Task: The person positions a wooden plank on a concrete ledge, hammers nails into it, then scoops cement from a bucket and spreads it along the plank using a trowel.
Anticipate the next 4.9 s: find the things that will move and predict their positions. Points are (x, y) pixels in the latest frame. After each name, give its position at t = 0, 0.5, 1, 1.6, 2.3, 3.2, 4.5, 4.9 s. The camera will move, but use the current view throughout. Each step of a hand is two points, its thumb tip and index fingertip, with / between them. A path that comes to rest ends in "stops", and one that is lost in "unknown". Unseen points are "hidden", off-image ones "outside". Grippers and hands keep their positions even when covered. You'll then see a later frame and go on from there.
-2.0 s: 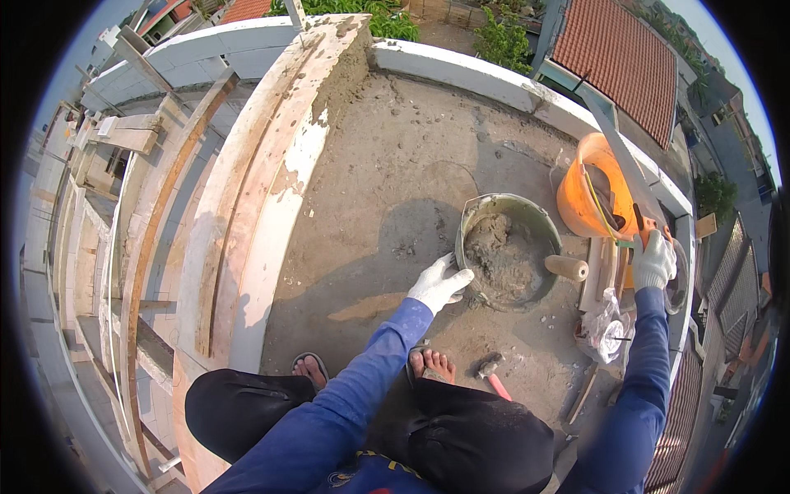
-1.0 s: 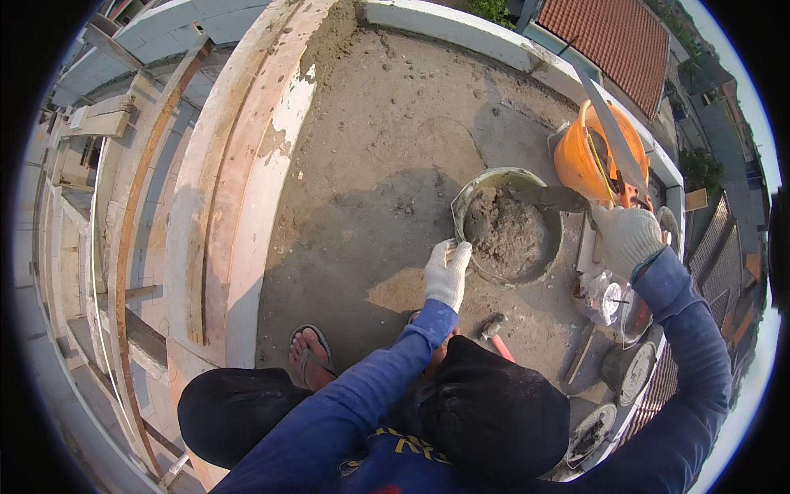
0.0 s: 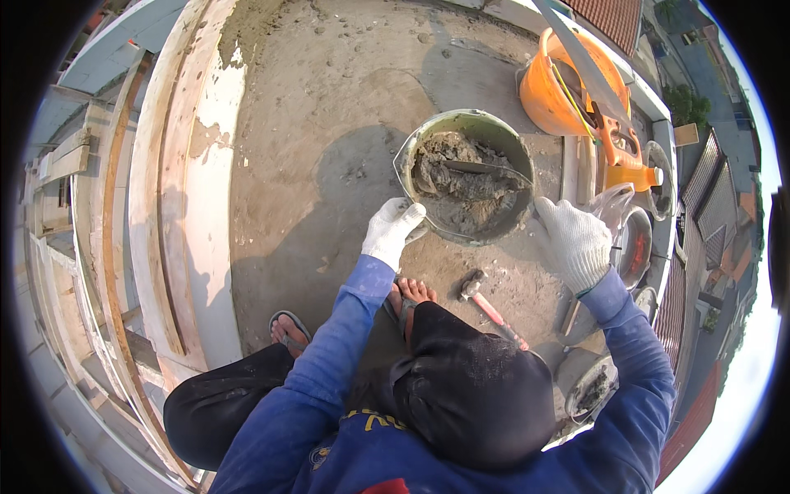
steel trowel with wooden handle: (504, 177) (519, 198) (496, 219) (373, 128) (256, 32) (260, 23) (438, 118) (494, 207)
left hand: (416, 207)/(417, 204) (420, 207)/(421, 205) (392, 181)/(397, 198) (157, 127)/(139, 115) (179, 167)/(153, 149) (183, 170)/(156, 152) (176, 163)/(152, 148) (180, 153)/(157, 135)
right hand: (535, 222)/(547, 215) (536, 229)/(541, 227) (521, 252)/(514, 268) (384, 166)/(362, 170) (252, 69)/(269, 53) (257, 40)/(257, 47) (448, 178)/(453, 177) (508, 219)/(509, 237)

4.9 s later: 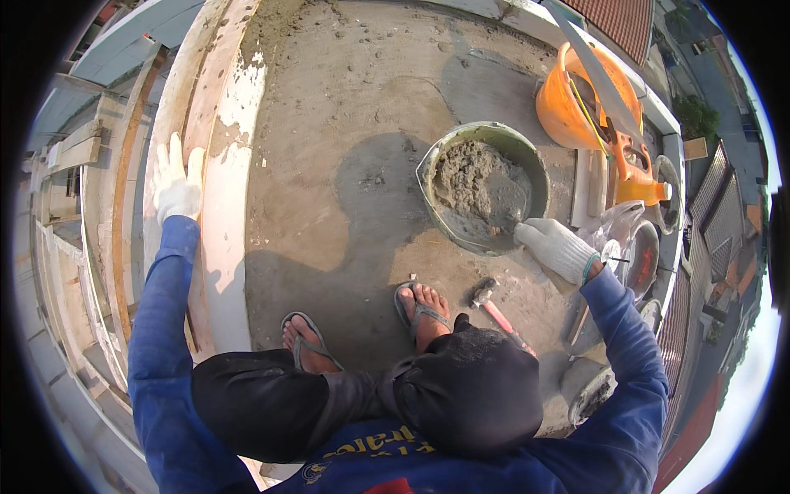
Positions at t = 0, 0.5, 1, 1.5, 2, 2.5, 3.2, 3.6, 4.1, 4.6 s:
steel trowel with wooden handle: (509, 217) (492, 215) outside outside (340, 8) outside (342, 42) (300, 62) (521, 146) (505, 199)
left hand: (196, 153)/(172, 134) (194, 160)/(170, 143) (197, 167)/(170, 148) (198, 174)/(170, 154) (198, 170)/(172, 150) (205, 176)/(176, 157) (206, 159)/(179, 143) (208, 154)/(180, 138) (232, 139)/(205, 110) (423, 150)/(420, 156)
right hand: (521, 230)/(522, 246) (512, 239)/(506, 256) outside/(340, 6) (278, 15)/(287, 13) (332, 28)/(332, 39) (300, 2)/(297, 14) (348, 57)/(332, 64) (282, 96)/(291, 98) (535, 203)/(540, 205) (541, 233)/(547, 228)

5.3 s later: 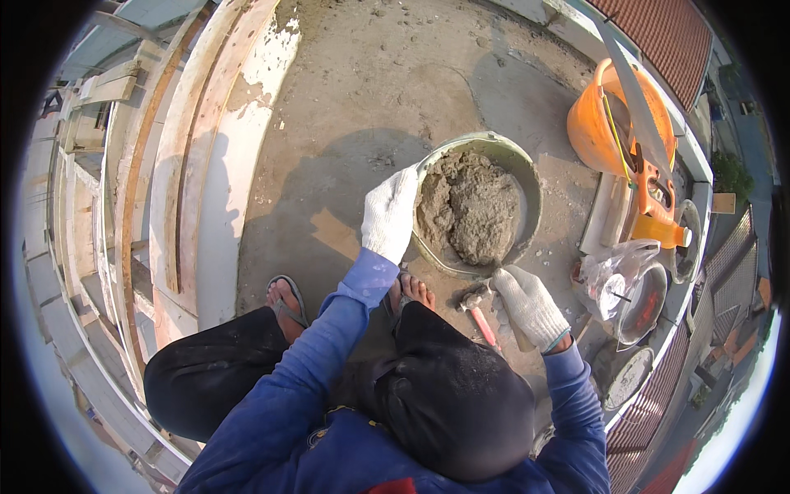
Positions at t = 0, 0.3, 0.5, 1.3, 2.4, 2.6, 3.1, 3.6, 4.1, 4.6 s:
steel trowel with wooden handle: (486, 245) (431, 224) (414, 167) (290, 70) (329, 265) (312, 254) (323, 181) (364, 24) (397, 60) outside
green bucket of cement: (475, 204) (401, 207) (336, 222) (289, 269) (298, 237) (294, 235) (286, 257) (288, 257) (267, 266) (267, 266)
left hand: (410, 174)/(420, 171) (310, 190)/(329, 190) (249, 230)/(271, 225) (229, 300)/(244, 284) (232, 231)/(249, 225) (227, 236)/(245, 229) (224, 285)/(240, 271) (228, 287)/(242, 274) (218, 302)/(206, 295) (202, 161)/(171, 145)
right hand: (504, 279)/(503, 294) (454, 259)/(452, 277) (441, 200)/(424, 215) (267, 126)/(284, 116) (335, 283)/(355, 295) (335, 275)/(352, 291) (346, 207)/(333, 223) (318, 55)/(347, 50) (388, 101)/(398, 100) (363, 10)/(369, 18)

